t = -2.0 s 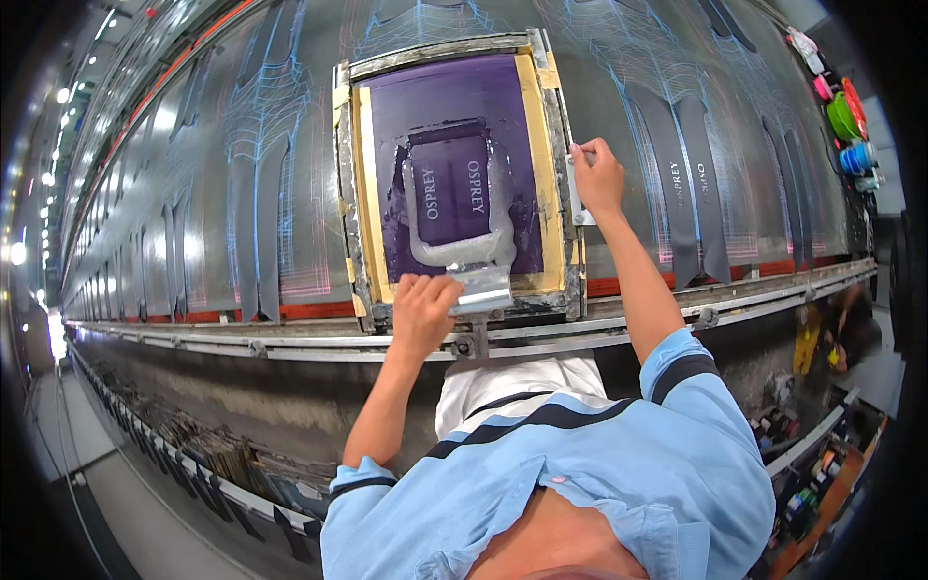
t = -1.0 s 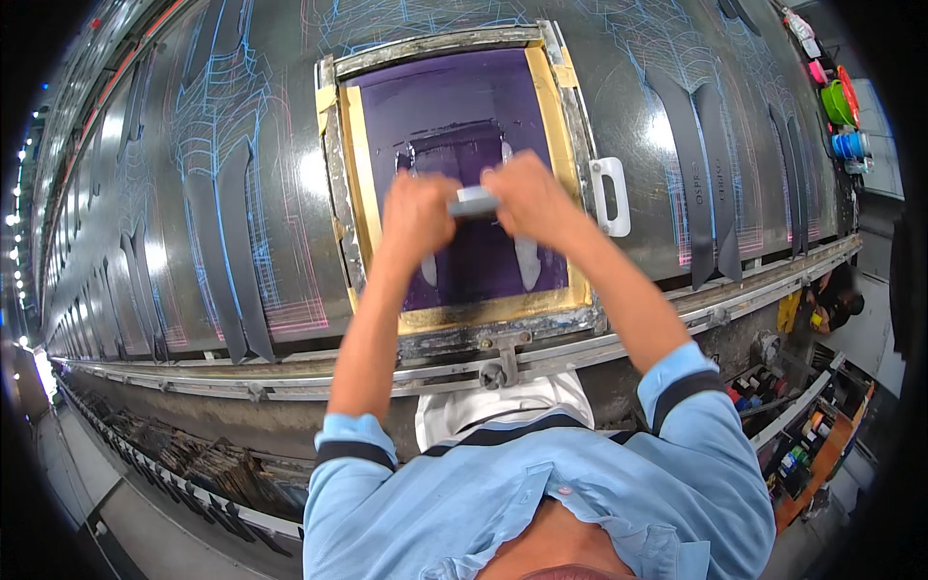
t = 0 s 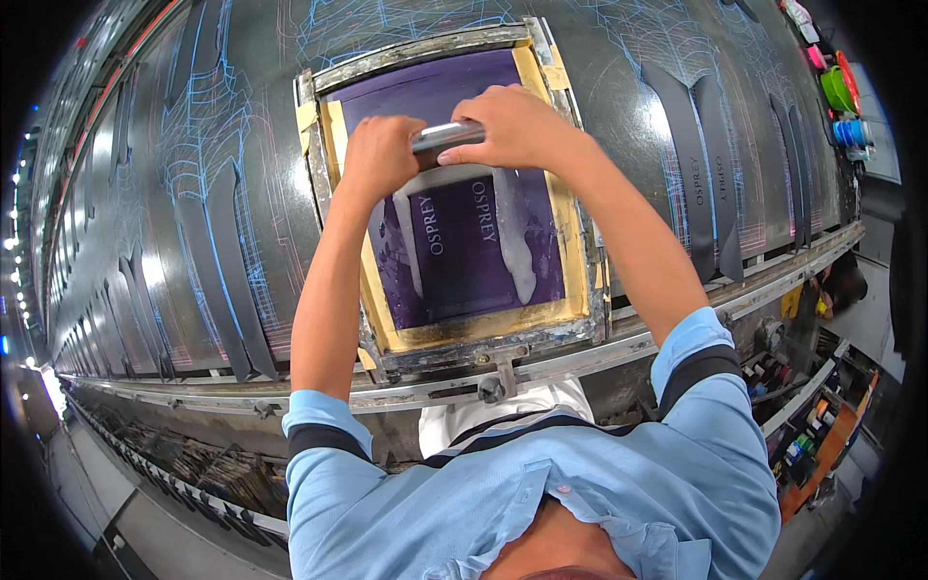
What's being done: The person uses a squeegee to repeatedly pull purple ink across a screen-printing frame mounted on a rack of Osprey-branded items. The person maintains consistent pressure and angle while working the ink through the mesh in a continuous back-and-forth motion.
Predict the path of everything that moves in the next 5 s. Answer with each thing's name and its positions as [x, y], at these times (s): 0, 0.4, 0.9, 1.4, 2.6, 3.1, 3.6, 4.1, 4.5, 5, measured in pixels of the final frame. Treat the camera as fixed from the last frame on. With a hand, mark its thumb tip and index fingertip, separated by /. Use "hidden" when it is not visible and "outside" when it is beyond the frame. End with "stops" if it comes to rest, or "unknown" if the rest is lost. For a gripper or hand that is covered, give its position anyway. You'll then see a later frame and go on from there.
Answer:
metal-handled squeegee: [444, 141] [480, 271] [484, 266] [487, 286] [243, 261] [246, 270] [273, 365] [231, 227] [265, 335] [252, 278]
screen-printing frame with purple mesh: [452, 191] [452, 191] [452, 191] [467, 185] [258, 253] stops
left hand: [416, 152]/[417, 143] [447, 272]/[463, 263] [451, 263]/[467, 258] [453, 302]/[471, 282] [232, 278]/[234, 264] [241, 278]/[241, 265] [263, 374]/[264, 363] [224, 237]/[224, 224] [257, 339]/[257, 330] [241, 282]/[244, 271]
right hand: [454, 143]/[466, 124] [508, 271]/[503, 265] [511, 267]/[502, 253] [617, 142]/[623, 144] [299, 215]/[319, 201] [262, 268]/[252, 265] [271, 289]/[285, 267] [234, 245]/[240, 216] [282, 331]/[270, 325] [269, 278]/[258, 273]

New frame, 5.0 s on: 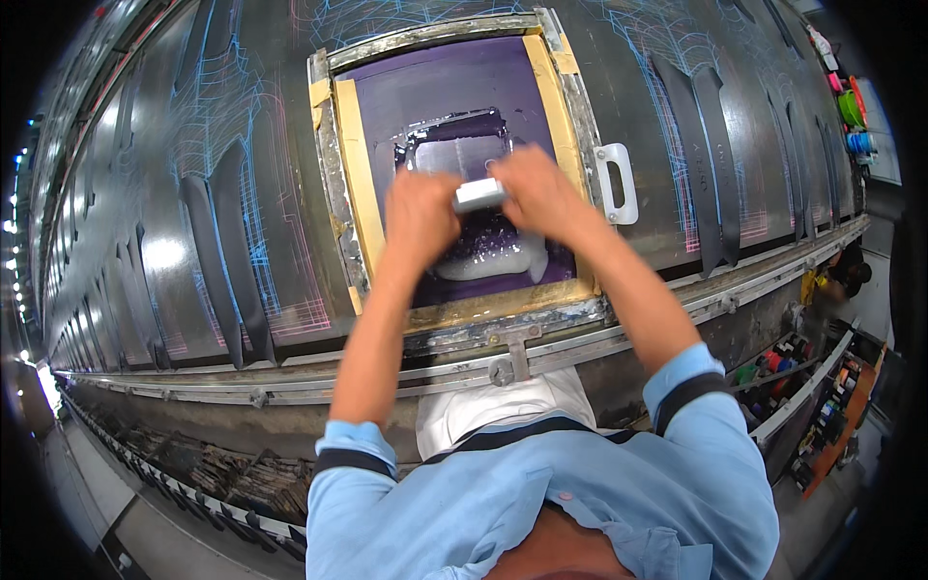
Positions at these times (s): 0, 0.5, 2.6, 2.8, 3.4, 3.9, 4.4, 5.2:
metal-handled squeegee: [476, 194] [494, 266] [258, 323] [267, 347] [229, 199] [243, 234] [257, 312] [256, 319]
screen-printing frame with purple mesh: [455, 174] [465, 172] [254, 235] [254, 235] [254, 235] [254, 235] [254, 235] [272, 220]
left hand: [446, 203]/[459, 186] [471, 289]/[480, 265] [255, 334]/[252, 320] [259, 351]/[257, 342] [221, 217]/[221, 205] [232, 250]/[232, 240] [255, 320]/[252, 312] [249, 324]/[247, 313]
right hand: [506, 196]/[500, 185] [608, 129]/[612, 131] [283, 330]/[267, 317] [294, 350]/[275, 334] [254, 200]/[246, 193] [266, 236]/[254, 227] [266, 304]/[261, 280] [333, 170]/[357, 171]

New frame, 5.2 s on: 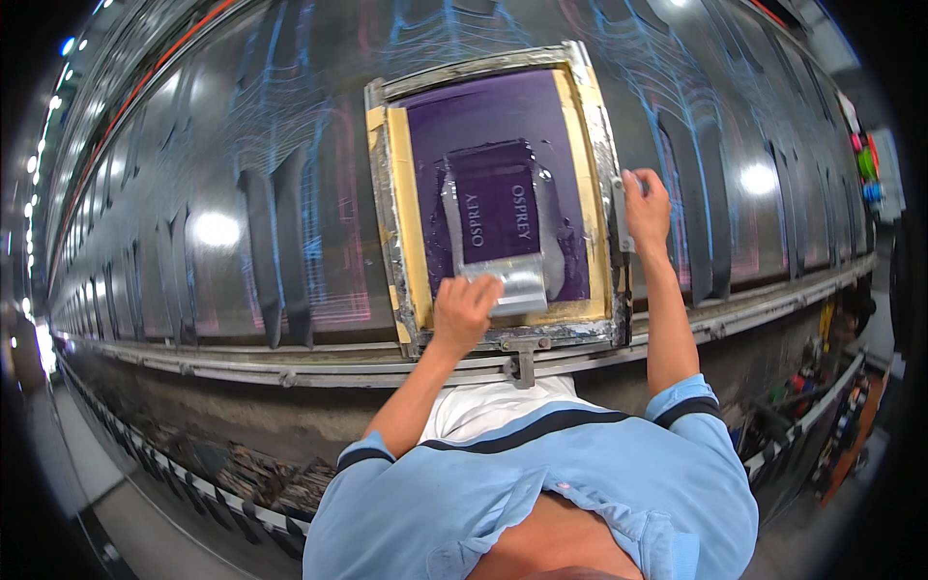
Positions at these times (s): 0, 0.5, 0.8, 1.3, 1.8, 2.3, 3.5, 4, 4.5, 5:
metal-handled squeegee: [502, 287] [480, 285] [513, 281] [474, 282] [451, 259] [468, 234] [487, 186] [492, 195] [491, 190] [497, 275]
screen-printing frame with purple mesh: [496, 200] [472, 201] [478, 202] [475, 210] [477, 207] [482, 204] stops
left hand: [482, 293]/[496, 278] [463, 299]/[475, 282] [490, 280]/[515, 274] [459, 287]/[463, 277] [451, 273]/[431, 277] [466, 242]/[449, 239] [467, 201]/[474, 192] [471, 207]/[477, 194] [473, 203]/[475, 195] [481, 287]/[492, 263]
right hand: [622, 174]/[627, 181] [593, 191]/[591, 189] [595, 189]/[593, 186] [593, 190]/[591, 186] [595, 186]/[594, 183] [589, 186]/[593, 182] [519, 198]/[512, 190] [521, 204]/[517, 195] [519, 202]/[513, 195] [603, 188]/[612, 187]

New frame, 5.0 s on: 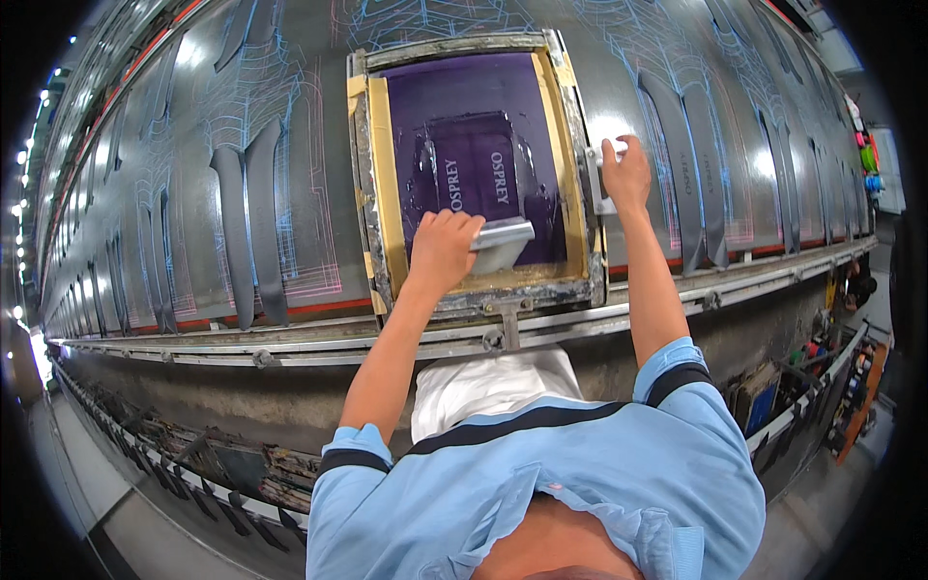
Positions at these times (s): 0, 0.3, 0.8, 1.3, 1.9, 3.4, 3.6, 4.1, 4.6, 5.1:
metal-handled squeegee: [489, 236] [485, 243] [279, 280] [278, 291] [269, 170] [271, 164] [276, 162] [279, 276] [268, 288] [172, 323]
screen-printing frame with purple mesh: [473, 171] [473, 173] [277, 201] [282, 201] [267, 202] [267, 202] [267, 202] [267, 202] [292, 201] [171, 245]
left hand: [473, 251]/[482, 224] [459, 259]/[472, 237] [265, 294]/[263, 282] [264, 295]/[267, 284] [254, 184]/[256, 175] [255, 175]/[257, 171] [260, 172]/[260, 168] [271, 289]/[270, 273] [256, 300]/[254, 283] [173, 329]/[166, 319]
right hand: [595, 143]/[604, 142] [601, 131]/[606, 143] [370, 154]/[382, 160] [382, 160]/[393, 164] [284, 180]/[287, 167] [289, 170]/[294, 161] [290, 168]/[296, 160] [289, 263]/[298, 237] [371, 144]/[389, 148] [200, 214]/[210, 215]

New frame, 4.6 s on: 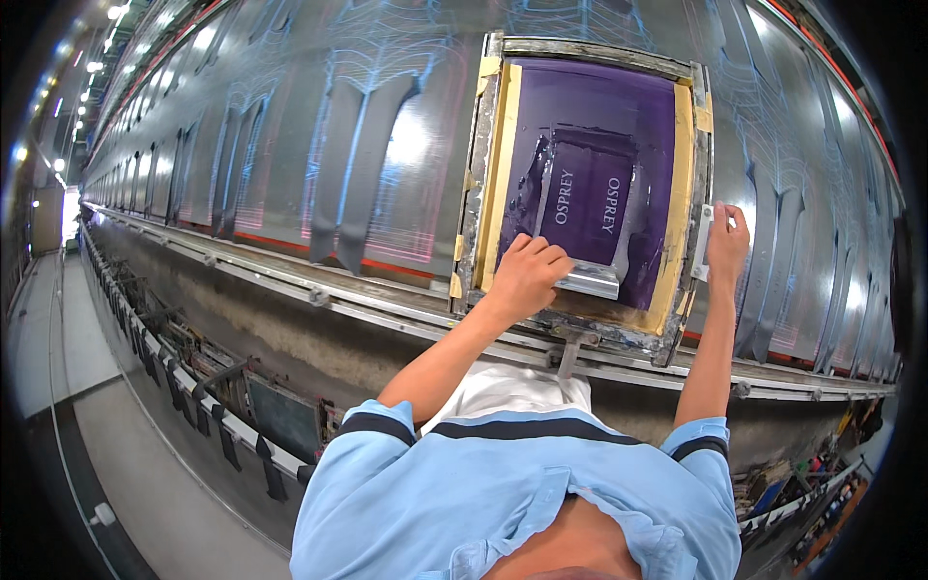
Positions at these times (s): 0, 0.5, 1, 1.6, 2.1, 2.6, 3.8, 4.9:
metal-handled squeegee: [577, 277] [349, 253] [357, 200] [370, 144] [374, 131] [360, 212] [357, 218] [226, 227]
screen-printing frame with purple mesh: [587, 191] [375, 156] [379, 155] [369, 156] [369, 156] [369, 156] [369, 156] [245, 160]
left hand: [543, 281]/[562, 266] [340, 260]/[343, 245] [339, 205]/[349, 195] [356, 150]/[357, 145] [362, 140]/[361, 133] [345, 204]/[347, 202] [343, 226]/[353, 205] [223, 234]/[222, 223]
right hand: [712, 202]/[711, 209] [478, 146]/[486, 154] [479, 160]/[492, 163] [384, 155]/[385, 147] [390, 144]/[392, 134] [380, 216]/[376, 204] [398, 182]/[415, 164] [282, 141]/[291, 143]

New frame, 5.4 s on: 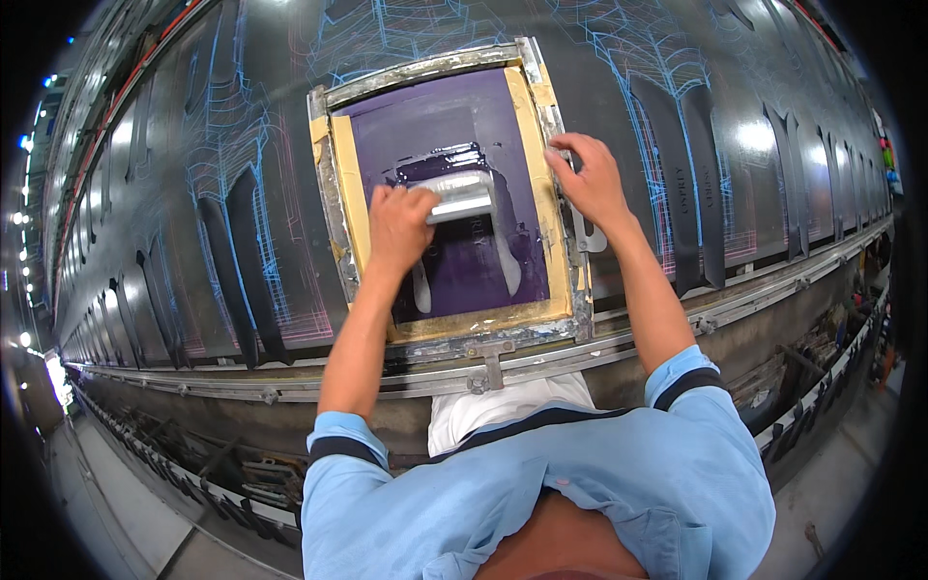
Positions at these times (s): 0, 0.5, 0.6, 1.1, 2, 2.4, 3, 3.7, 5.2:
metal-handled squeegee: [450, 200] [449, 166] [471, 244] [454, 157] [462, 183] [455, 159] [473, 308] [451, 194] [452, 168]
left hand: [427, 224]/[439, 207] [434, 185]/[435, 169] [453, 251]/[457, 237] [437, 174]/[441, 158] [441, 200]/[444, 187] [438, 170]/[442, 160] [454, 325]/[462, 305] [432, 214]/[441, 193] [436, 182]/[432, 173]
right hand: [549, 161]/[555, 149] [471, 178]/[472, 164] [490, 243]/[489, 232] [476, 168]/[476, 155] [487, 196]/[484, 175] [479, 165]/[477, 151] [592, 159]/[606, 160] [592, 163]/[596, 170] [485, 162]/[496, 141]

